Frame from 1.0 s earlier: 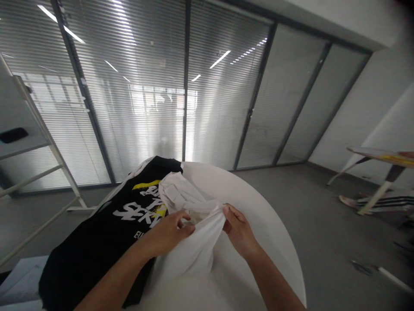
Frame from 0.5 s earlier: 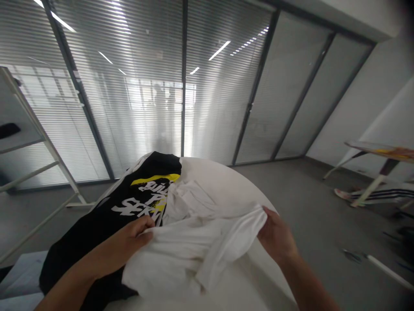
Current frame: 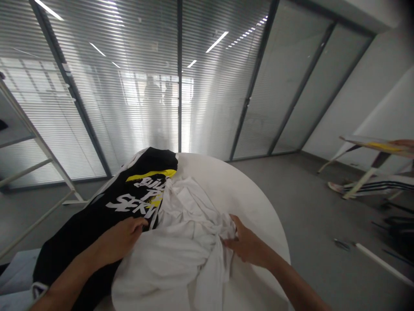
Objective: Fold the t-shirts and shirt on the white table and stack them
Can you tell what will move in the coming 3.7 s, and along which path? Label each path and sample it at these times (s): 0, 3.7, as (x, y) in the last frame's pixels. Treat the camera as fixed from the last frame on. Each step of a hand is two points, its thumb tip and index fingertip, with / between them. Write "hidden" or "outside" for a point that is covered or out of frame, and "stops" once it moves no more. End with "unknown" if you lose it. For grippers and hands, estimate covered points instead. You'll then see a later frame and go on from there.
white t-shirt: (184, 240) (185, 221)
left hand: (146, 224)/(151, 224) (145, 170)/(146, 162)

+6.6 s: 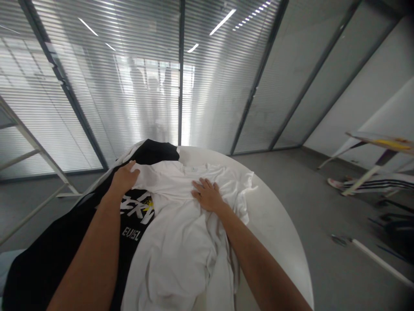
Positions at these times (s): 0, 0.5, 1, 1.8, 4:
white t-shirt: (184, 223) (185, 223) (184, 219) (187, 220) (192, 219)
left hand: (138, 172)/(134, 163) (139, 176)/(135, 162) (139, 174)/(138, 158) (171, 176)/(177, 154) unknown
right hand: (194, 192)/(193, 183) (196, 191)/(196, 181) (171, 181)/(168, 168) (181, 172)/(174, 173) (179, 193)/(177, 182)

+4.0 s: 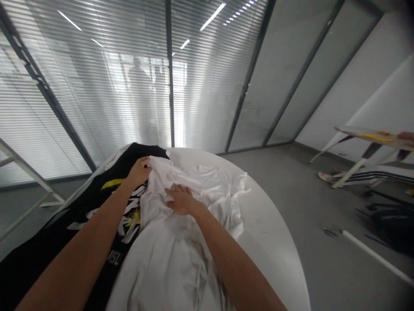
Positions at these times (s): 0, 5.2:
right hand: (166, 203)/(165, 190) (244, 183)/(242, 174)

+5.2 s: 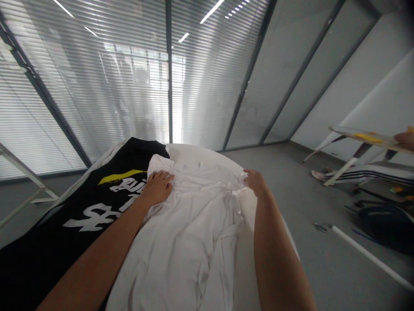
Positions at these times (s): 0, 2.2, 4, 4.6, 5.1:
left hand: (170, 184)/(174, 176) (169, 179)/(172, 174) (151, 166)/(154, 158) (175, 171)/(179, 168) (199, 162)/(205, 160)
right hand: (244, 180)/(242, 171) (215, 181)/(219, 173) (229, 181)/(221, 174) (222, 175)/(217, 174) (218, 181)/(208, 178)

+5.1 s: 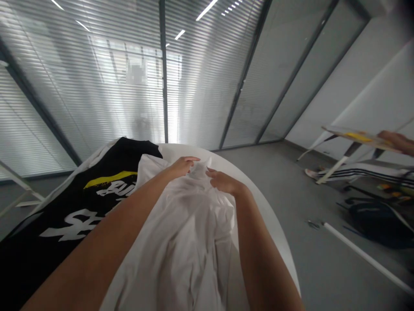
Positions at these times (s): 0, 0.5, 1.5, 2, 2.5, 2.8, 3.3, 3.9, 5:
white t-shirt: (183, 220) (187, 219) (162, 234) (162, 230) (169, 231) (179, 231) (180, 228) (178, 225) (178, 207)
left hand: (192, 162)/(198, 160) (202, 161)/(205, 163) (139, 167)/(137, 156) (144, 174)/(140, 164) (154, 179)/(159, 169) (167, 182)/(164, 169) (167, 180)/(168, 175) (169, 187)/(175, 181) (171, 188)/(173, 178)
right hand: (211, 183)/(201, 179) (205, 182)/(193, 179) (155, 207)/(140, 204) (179, 183)/(175, 177) (182, 188)/(177, 184) (197, 188)/(192, 189) (196, 176)/(194, 175) (193, 184)/(194, 186) (187, 197)/(197, 201)

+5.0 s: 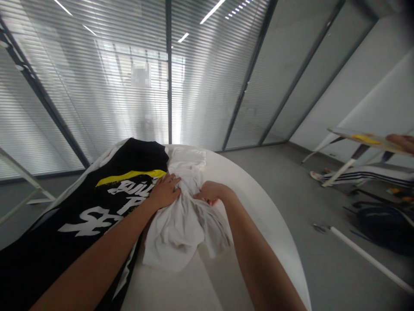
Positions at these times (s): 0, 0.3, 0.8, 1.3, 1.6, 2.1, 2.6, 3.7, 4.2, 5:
white t-shirt: (186, 207) (189, 200) (191, 193) (190, 202) (189, 204) (188, 207) (188, 199) (190, 213) (192, 219) (190, 218)
left hand: (179, 189)/(180, 179) (182, 194)/(184, 180) (186, 202)/(190, 193) (184, 241)/(187, 229) (180, 251)/(186, 229) (180, 271)/(185, 235) (170, 246)/(176, 243) (174, 246)/(161, 258) (172, 241)/(181, 222) (171, 237)/(181, 233)
right hand: (194, 198)/(204, 202) (205, 190)/(210, 190) (206, 184)/(211, 183) (207, 207)/(212, 201) (219, 203)/(218, 200) (215, 201)/(217, 197) (209, 214)/(210, 208) (213, 234)/(209, 221) (211, 220)/(215, 223) (204, 212)/(202, 209)

